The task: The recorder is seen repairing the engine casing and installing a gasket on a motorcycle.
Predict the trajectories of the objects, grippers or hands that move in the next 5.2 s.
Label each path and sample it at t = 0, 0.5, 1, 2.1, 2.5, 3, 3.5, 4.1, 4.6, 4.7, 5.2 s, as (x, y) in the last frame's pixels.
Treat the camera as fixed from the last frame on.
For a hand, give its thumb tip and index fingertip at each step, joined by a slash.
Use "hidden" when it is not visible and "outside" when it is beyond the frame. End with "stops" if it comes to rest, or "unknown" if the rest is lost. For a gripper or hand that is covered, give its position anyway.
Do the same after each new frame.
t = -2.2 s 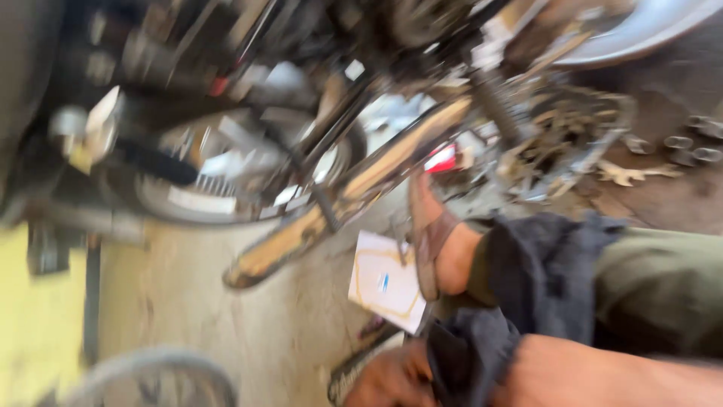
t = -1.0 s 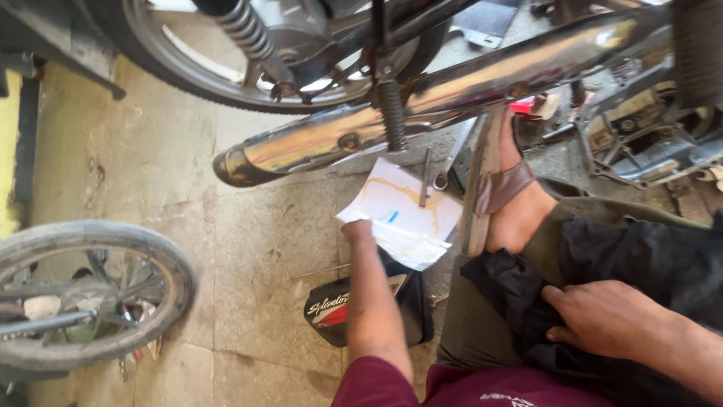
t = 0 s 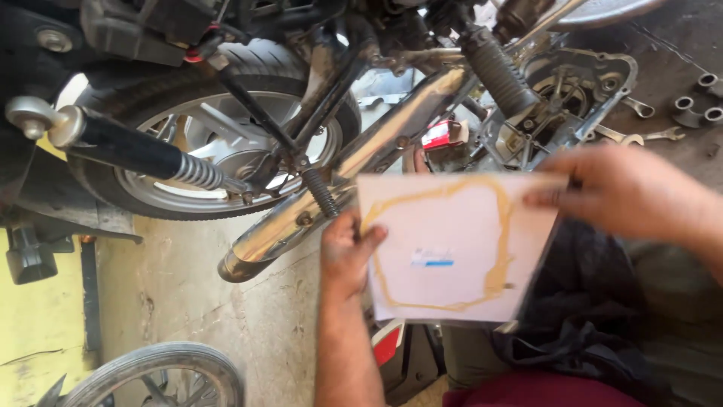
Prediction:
yellow and green gasket: (438, 244) (503, 201) (476, 232) hidden hidden hidden hidden hidden (410, 271) (431, 282) (436, 290)
plastic gasket packet with card backing: (454, 246) (514, 211) (490, 241) (506, 258) (496, 255) (457, 252) (476, 241) (480, 240) (421, 259) (439, 280) (443, 279)
left hand: (384, 230)/(378, 210) (443, 271)/(441, 253) (410, 270)/(410, 262) (472, 325)/(483, 297) (438, 294)/(403, 261) (374, 293)/(361, 278) (383, 284)/(372, 286) (400, 273)/(369, 250) (488, 324)/(464, 269) (506, 313)/(469, 253) (464, 271)/(436, 234)
right hand: (525, 204)/(531, 185) (575, 139)/(593, 119) (554, 196)/(541, 176) (581, 196)/(555, 184) (560, 195)/(540, 176) (562, 182)/(544, 162) (572, 154)/(555, 143) (573, 153)/(556, 148) (544, 169)/(537, 144) (529, 214)/(520, 194) (513, 295)/(489, 280)

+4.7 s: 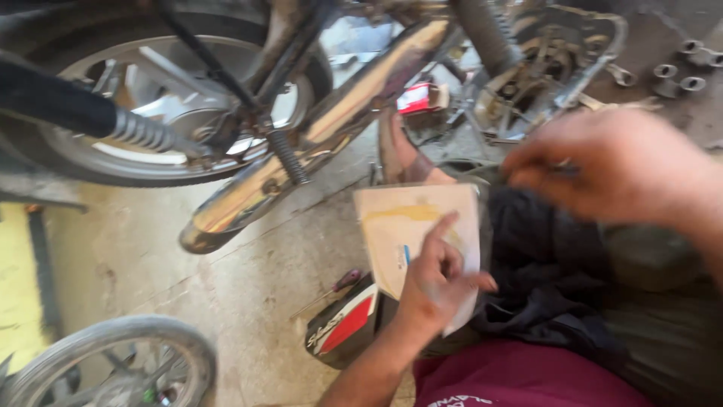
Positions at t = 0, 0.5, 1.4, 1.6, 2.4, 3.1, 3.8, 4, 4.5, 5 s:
yellow and green gasket: (413, 246) (418, 256) (453, 238) (476, 185) (659, 62) (709, 55) (608, 125) (581, 125) (528, 83) (523, 92)
plastic gasket packet with card backing: (421, 246) (426, 243) (432, 245) (383, 246) (365, 237) stops
left hand: (488, 282)/(455, 220) (449, 238)/(422, 198) (359, 246)/(361, 243) (332, 253)/(334, 247) (463, 178)/(459, 160) (563, 111)/(574, 96) (517, 147)/(534, 130) (484, 144)/(492, 138) (465, 127)/(466, 120) (473, 135)/(464, 128)
right hand: (524, 177)/(516, 155) (497, 263)/(474, 248) (520, 200)/(495, 202) (561, 163)/(520, 160) (720, 29)/(717, 9) outside (653, 95)/(659, 77) (638, 83)/(644, 47) (600, 52)/(596, 29) (587, 44)/(587, 34)

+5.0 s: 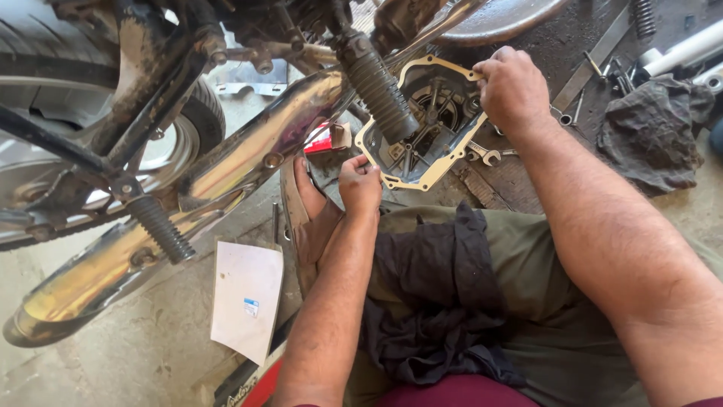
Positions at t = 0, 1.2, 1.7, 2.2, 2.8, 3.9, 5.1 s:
yellow and green gasket: (423, 123) (431, 124) (471, 118) (532, 175) (447, 178) outside outside
left hand: (377, 165)/(368, 156) (385, 166)/(364, 160) (416, 159)/(379, 144) (416, 184)/(425, 146) (399, 203)/(414, 189) outside outside
right hand: (478, 81)/(477, 71) (485, 78)/(484, 70) (543, 70)/(530, 46) (491, 317)/(471, 245) (525, 137)/(540, 82) outside outside

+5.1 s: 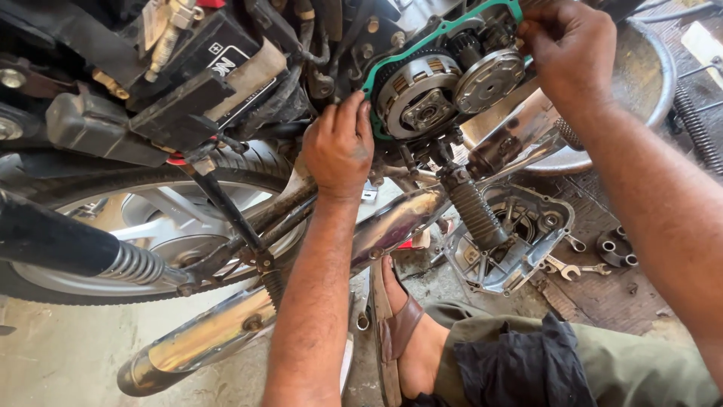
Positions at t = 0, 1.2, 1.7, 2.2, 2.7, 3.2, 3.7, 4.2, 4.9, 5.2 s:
yellow and green gasket: (446, 70) (460, 69) (473, 63) (478, 68) (475, 68) (476, 70) (474, 71) (474, 69) stops
left hand: (367, 102)/(358, 90) (384, 93)/(384, 82) (404, 83)/(394, 77) (408, 88)/(394, 105) (403, 91)/(391, 108) (400, 92)/(391, 103) (404, 90)/(392, 104) (404, 90)/(392, 92) (404, 94)/(404, 77) (404, 95)/(408, 72)
right hand: (529, 31)/(524, 20) (546, 70)/(550, 59) (488, 144)/(505, 103) (490, 150)/(518, 92) (489, 145)/(514, 91) (491, 144)/(516, 91) (487, 147)/(502, 113) (490, 141)/(505, 101) (489, 146)/(509, 100) (493, 143)/(517, 95)

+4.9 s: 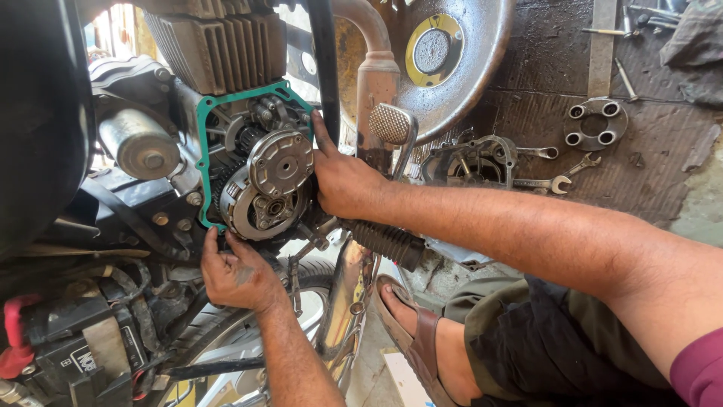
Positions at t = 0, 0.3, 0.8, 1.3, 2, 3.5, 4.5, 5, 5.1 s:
yellow and green gasket: (256, 157) (256, 158) (254, 159) (243, 162) (216, 179) (185, 235) (208, 249) hidden hidden
left hand: (230, 232)/(212, 231) (230, 234)/(209, 229) (229, 234)/(207, 229) (223, 236)/(200, 232) (208, 243)/(186, 240) (190, 271)/(172, 264) (210, 269)/(185, 263) unknown
right hand: (330, 189)/(311, 139) (330, 186)/(310, 133) (330, 176)/(321, 151) (320, 145)/(305, 129) (288, 165)/(244, 97) (207, 240)/(206, 190) (325, 311)/(310, 286) (314, 252)/(295, 228) (314, 250)/(297, 227)

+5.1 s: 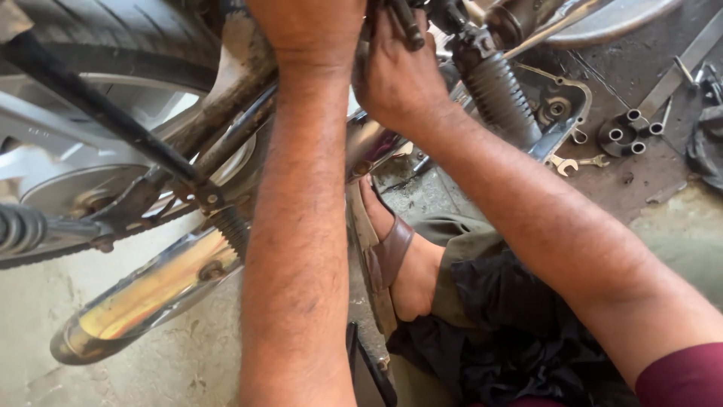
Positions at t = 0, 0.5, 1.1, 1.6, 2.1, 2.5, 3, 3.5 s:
right hand: (369, 57)/(381, 4) (364, 62)/outside (358, 63)/outside (381, 67)/outside (401, 72)/outside (449, 199)/(447, 167) (498, 334)/(501, 321) (620, 131)/(620, 122)

